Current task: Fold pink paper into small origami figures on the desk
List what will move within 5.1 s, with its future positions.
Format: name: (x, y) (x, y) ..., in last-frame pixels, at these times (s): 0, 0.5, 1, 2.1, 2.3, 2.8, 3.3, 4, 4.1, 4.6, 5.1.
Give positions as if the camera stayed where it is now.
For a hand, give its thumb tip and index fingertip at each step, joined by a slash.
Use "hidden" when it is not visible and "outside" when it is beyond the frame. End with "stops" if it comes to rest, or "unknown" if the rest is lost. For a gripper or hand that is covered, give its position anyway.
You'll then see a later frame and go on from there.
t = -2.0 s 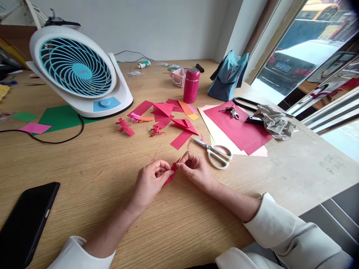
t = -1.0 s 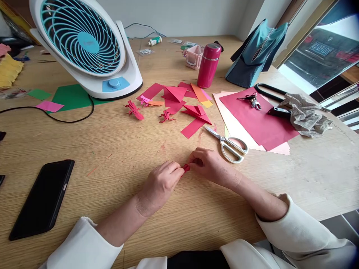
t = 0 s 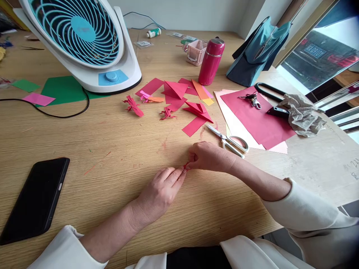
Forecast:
right hand: (189, 166)/(193, 165) (190, 165)/(194, 164) (190, 167)/(193, 165) (188, 166)/(195, 168) (190, 166)/(193, 168) (189, 167)/(191, 171) (194, 178)/(193, 177) (196, 177)/(194, 179) stops

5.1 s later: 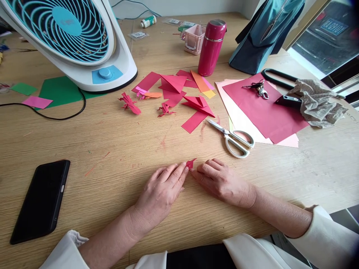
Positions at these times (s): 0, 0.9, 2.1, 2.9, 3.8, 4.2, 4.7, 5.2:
small pink folded paper figure: (190, 164) (189, 177) (191, 168) stops
left hand: (182, 184)/(189, 168) (179, 188)/(189, 179) (187, 187)/(193, 178) (190, 165)/(187, 164) (190, 168)/(190, 171) (190, 169)/(190, 174) (186, 179)/(192, 175) (184, 179)/(192, 174)
right hand: (199, 177)/(196, 177) (201, 180)/(193, 175) (206, 182)/(193, 176) stops

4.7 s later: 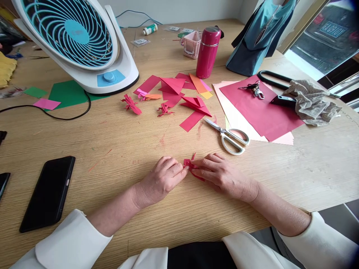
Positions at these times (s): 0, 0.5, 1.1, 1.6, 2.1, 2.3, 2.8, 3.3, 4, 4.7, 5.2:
small pink folded paper figure: (189, 164) (189, 165) (188, 164) (187, 164) (188, 162) (186, 162) (194, 164) (192, 152) (190, 149) stops
left hand: (182, 174)/(189, 171) (181, 175)/(189, 170) (176, 178)/(190, 171) (174, 175)/(189, 168) (181, 161)/(180, 168) (180, 162)/(178, 165) (190, 166)/(189, 169) (190, 156)/(185, 152) (187, 152)/(185, 146) (195, 152)/(191, 152) (192, 149)/(188, 150)
right hand: (201, 177)/(190, 173) (201, 178)/(190, 173) (197, 178)/(191, 174) (196, 178)/(191, 174) (194, 177)/(191, 173) (194, 177)/(192, 173) (202, 175)/(194, 177) (193, 157)/(193, 157) (191, 154)/(194, 157) (190, 153)/(194, 156) (189, 154)/(192, 159)

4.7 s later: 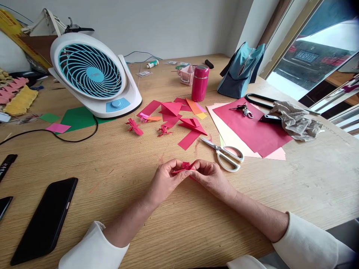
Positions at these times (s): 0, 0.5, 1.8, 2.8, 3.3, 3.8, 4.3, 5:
left hand: (192, 171)/(189, 171) (190, 169)/(186, 169) (187, 165)/(183, 169) stops
right hand: (188, 172)/(192, 175) (187, 173)/(190, 178) (188, 183)/(176, 184) (185, 187)/(188, 179) (184, 184)/(187, 167) (185, 183)/(187, 167) (184, 181)/(181, 163) (184, 179)/(190, 183)

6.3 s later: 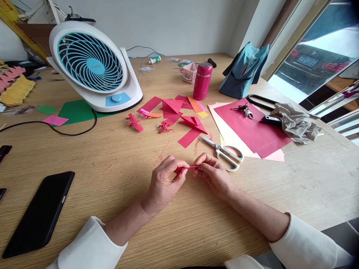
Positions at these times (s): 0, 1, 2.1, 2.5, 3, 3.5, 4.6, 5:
left hand: (183, 168)/(188, 171) (180, 168)/(187, 169) (182, 176)/(192, 175) (183, 175)/(194, 175) (186, 169)/(188, 172) (187, 169)/(186, 174) stops
right hand: (195, 163)/(198, 165) (195, 162)/(193, 165) (194, 169)/(193, 170) (194, 170)/(191, 169) (194, 171)/(193, 173) (188, 175)/(190, 175) (186, 175)/(192, 180) (187, 174)/(189, 175)

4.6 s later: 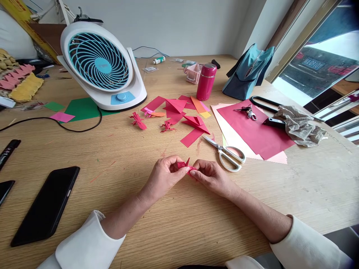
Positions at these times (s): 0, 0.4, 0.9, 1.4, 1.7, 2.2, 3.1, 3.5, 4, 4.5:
small pink folded paper figure: (185, 166) (185, 167) (189, 171) (187, 172) (187, 172) (188, 172) (186, 169) (186, 171) (186, 173) (188, 175)
left hand: (190, 168)/(184, 173) (189, 168)/(186, 173) (193, 170)/(189, 171) (195, 168)/(189, 169) (194, 170)/(187, 172) (196, 170)/(192, 175) (191, 169)/(191, 171) (190, 171)/(191, 174) (194, 172)/(194, 175) (195, 174)/(193, 177)
right hand: (189, 174)/(194, 178) (189, 172)/(191, 174) (194, 167)/(195, 168) (195, 165)/(194, 167) (193, 166)/(195, 168) (193, 170)/(197, 172) (197, 166)/(193, 173) (194, 168)/(196, 174) (194, 170)/(196, 176) (195, 173)/(196, 177)

